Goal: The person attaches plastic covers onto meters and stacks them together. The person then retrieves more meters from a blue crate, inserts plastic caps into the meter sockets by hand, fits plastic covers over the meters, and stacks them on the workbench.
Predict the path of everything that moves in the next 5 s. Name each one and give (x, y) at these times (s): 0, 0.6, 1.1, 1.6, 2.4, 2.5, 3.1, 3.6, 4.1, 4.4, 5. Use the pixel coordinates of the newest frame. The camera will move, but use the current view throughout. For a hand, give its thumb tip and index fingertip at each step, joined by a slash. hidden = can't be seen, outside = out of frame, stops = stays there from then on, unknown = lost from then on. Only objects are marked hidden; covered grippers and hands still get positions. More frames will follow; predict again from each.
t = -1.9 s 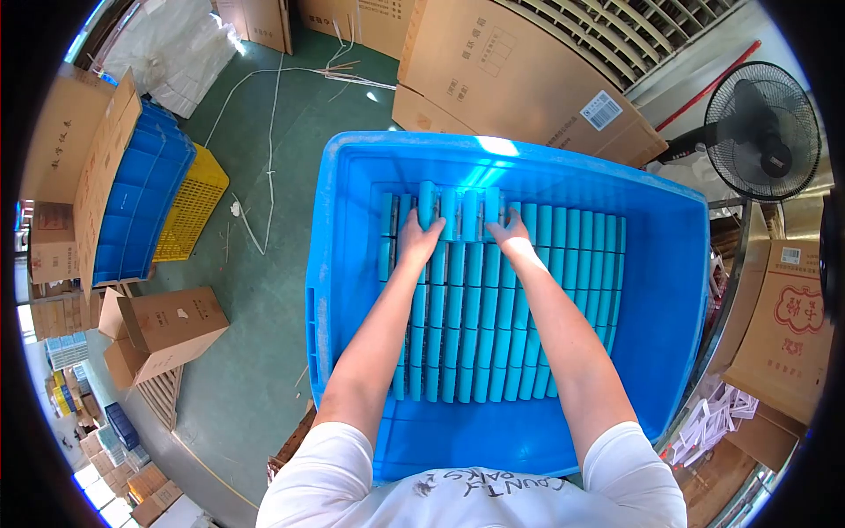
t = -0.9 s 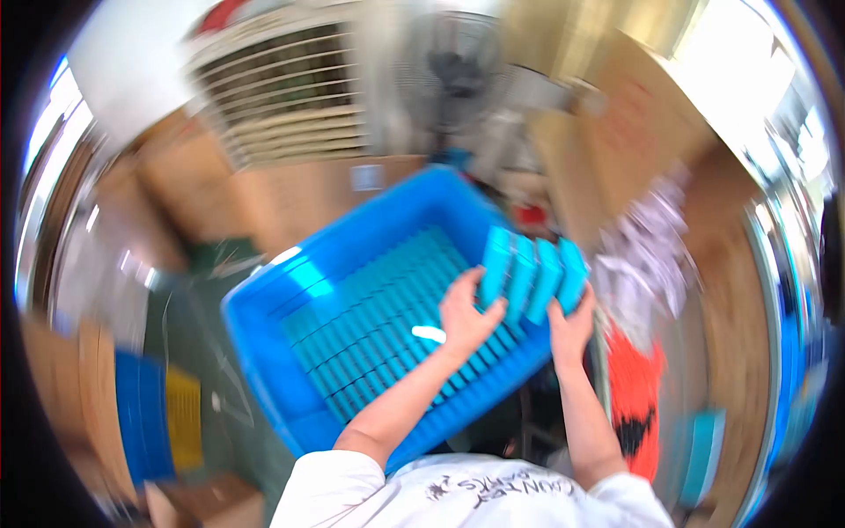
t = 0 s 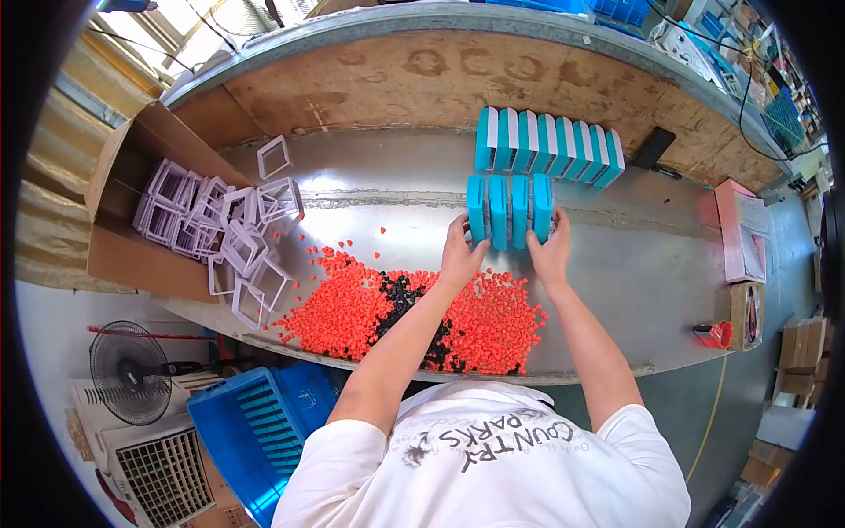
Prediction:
teal analog meter: (475, 207) (388, 198) (395, 194) (398, 185) (380, 224) (377, 212) (385, 222) (378, 240) (376, 243) (376, 227) (364, 234)
teal analog meter: (498, 211) (442, 200) (442, 200) (442, 195) (427, 234) (427, 234) (427, 234) (425, 253) (424, 253) (424, 234) (411, 236)
teal analog meter: (520, 211) (488, 195) (494, 205) (487, 205) (477, 236) (476, 241) (477, 236) (471, 253) (468, 253) (468, 239) (455, 236)
teal analog meter: (541, 207) (536, 215) (535, 211) (526, 209) (529, 245) (529, 250) (529, 244) (517, 254) (515, 253) (515, 240) (501, 239)
left hand: (485, 241)/(465, 216) (373, 211)/(368, 208) (409, 215)/(401, 189) (418, 199)/(408, 171) (377, 239)/(381, 213) (377, 229)/(381, 203) (407, 233)/(397, 206) (392, 261)/(385, 238) (402, 281)/(402, 247) (401, 259)/(407, 229) (405, 283)/(406, 281)
right hand: (530, 232)/(557, 207) (539, 242)/(540, 213) (478, 237)/(484, 205) (484, 207)/(514, 185) unknown

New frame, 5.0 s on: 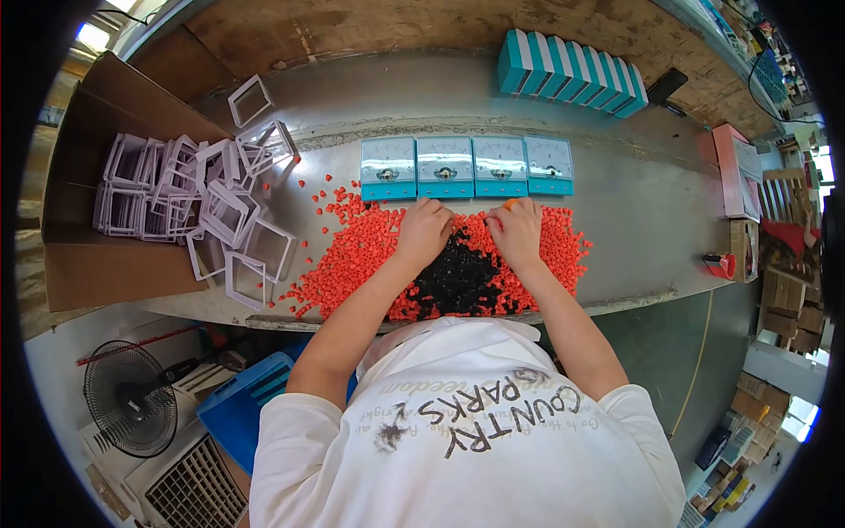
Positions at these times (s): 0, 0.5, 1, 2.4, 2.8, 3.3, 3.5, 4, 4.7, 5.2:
left hand: (448, 222)/(449, 218) (440, 226)/(443, 222) (443, 229)/(442, 223) (433, 198)/(428, 194) (441, 204)/(445, 196) (449, 222)/(449, 217) (446, 218)/(447, 210) (365, 195)/(362, 186) (392, 197)/(382, 196) (395, 197)/(387, 193)
right hand: (493, 218)/(495, 216) (485, 223)/(487, 222) (492, 199)/(490, 194) (481, 189)/(484, 186) (484, 191)/(483, 184) (488, 192)/(488, 188) (485, 194)/(489, 192) (479, 190)/(490, 184) (483, 211)/(489, 210) (478, 222)/(480, 220)

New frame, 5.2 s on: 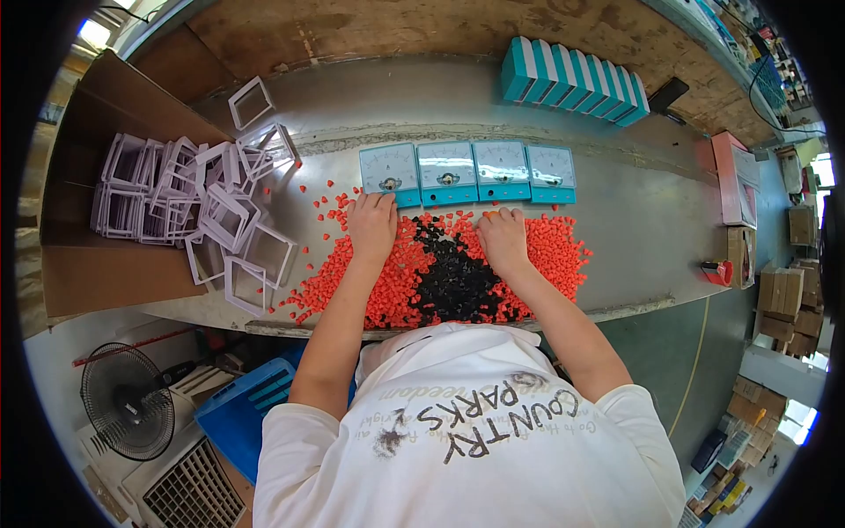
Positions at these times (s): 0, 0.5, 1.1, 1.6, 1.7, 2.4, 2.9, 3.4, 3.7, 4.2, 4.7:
left hand: (398, 205)/(389, 201) (405, 215)/(410, 205) (413, 223)/(414, 217) (373, 203)/(369, 198) (377, 203)/(369, 201) (370, 207)/(376, 193) (305, 190)/(302, 187) (395, 197)/(395, 190) (410, 199)/(404, 196) (411, 200)/(413, 191) (447, 223)/(449, 217)
right hand: (480, 231)/(482, 228) (507, 195)/(507, 192) (510, 194)/(509, 192) (501, 190)/(514, 190) (501, 187)/(513, 188) (476, 221)/(478, 220) (528, 194)/(531, 191) (523, 193)/(524, 192) (520, 191)/(526, 193) (514, 190)/(527, 194) (516, 186)/(529, 193)

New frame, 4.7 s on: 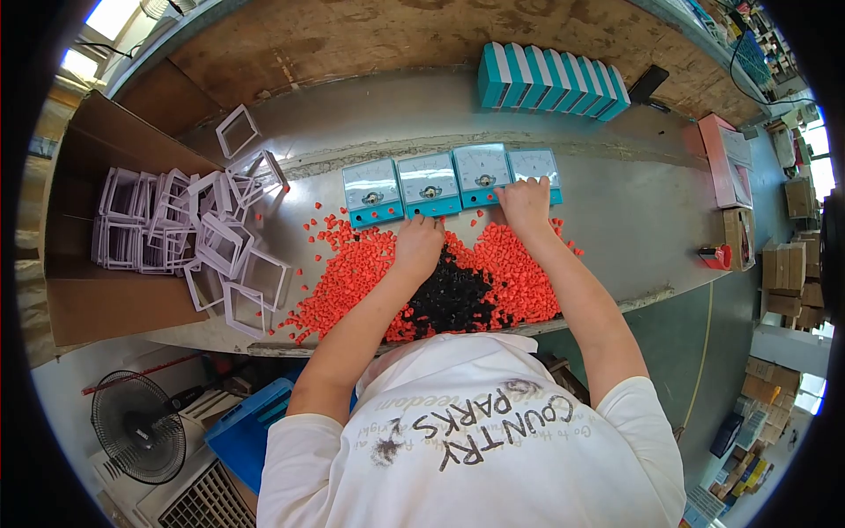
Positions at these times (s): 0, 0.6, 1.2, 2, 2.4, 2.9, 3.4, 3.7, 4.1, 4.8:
left hand: (434, 236)/(435, 230) (436, 215)/(438, 209) (435, 220)/(442, 211) (433, 214)/(436, 204) (533, 240)/(538, 233) (699, 288)/(704, 285) (707, 239)/(708, 237) (710, 219)/(709, 216) (691, 187)/(685, 176) (695, 188)/(690, 177)
right hand: (499, 193)/(513, 198) (493, 219)/(494, 217) (540, 203)/(539, 203) (537, 197)/(546, 201) (588, 291)/(589, 291) (665, 352)/(664, 351) (687, 342)/(684, 343) (711, 310)/(708, 311) (752, 264)/(752, 262) (777, 148)/(775, 142)

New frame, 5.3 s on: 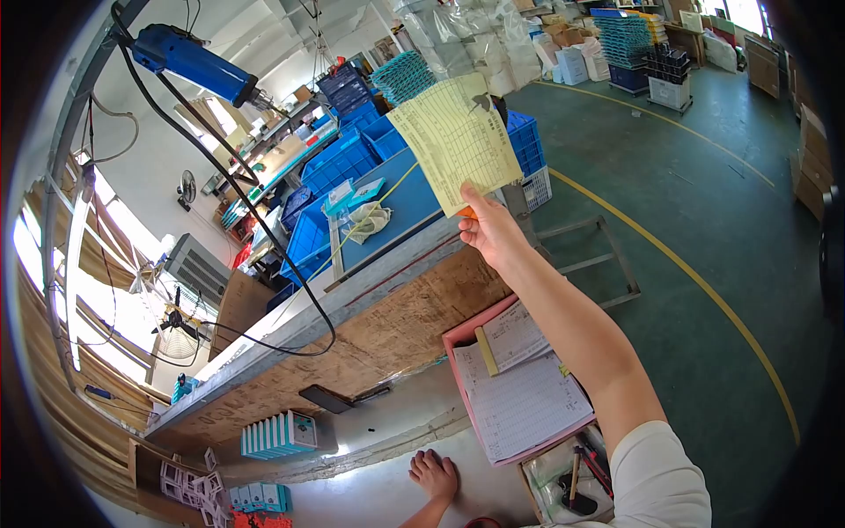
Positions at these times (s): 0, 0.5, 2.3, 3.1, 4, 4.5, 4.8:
left hand: (446, 460)/(428, 452) (447, 460)/(429, 453) outside (237, 503)/(231, 494) (255, 518)/(256, 516) (245, 512)/(245, 510) (245, 508)/(243, 505)
right hand: (465, 184)/(461, 200) (472, 203)/(469, 212) outside (265, 503)/(268, 488) (253, 525)/(252, 524) (257, 521)/(259, 521) (254, 516)/(255, 514)

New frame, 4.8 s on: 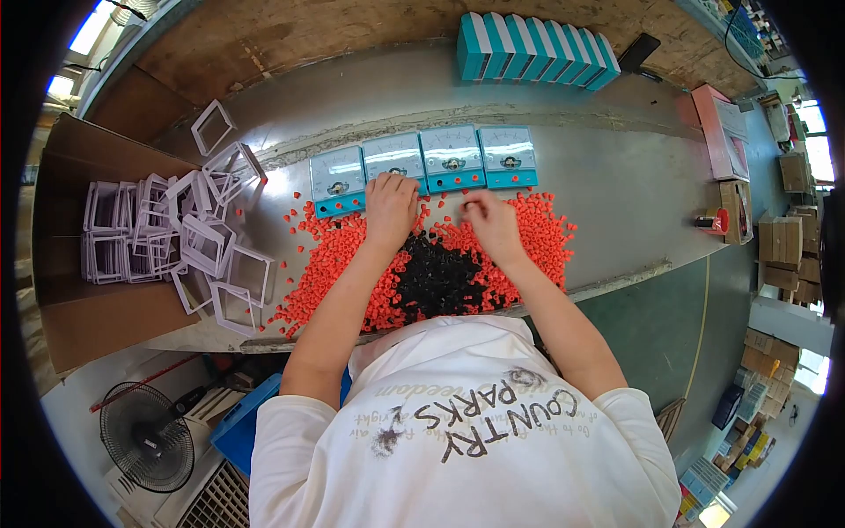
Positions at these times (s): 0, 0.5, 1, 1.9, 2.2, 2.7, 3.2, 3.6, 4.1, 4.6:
left hand: (414, 194)/(416, 185) (421, 197)/(414, 192) (437, 217)/(444, 210) (490, 206)/(502, 187) (493, 160)/(504, 141) (488, 158)/(498, 139) stops
right hand: (470, 206)/(467, 201) (500, 183)/(502, 179) (501, 185)/(501, 183) (504, 205)/(500, 197) (541, 179)/(540, 175) (529, 174)/(530, 173) (530, 175)/(532, 172) (525, 170)/(532, 173) (522, 173)/(529, 165) (477, 199)/(480, 184)

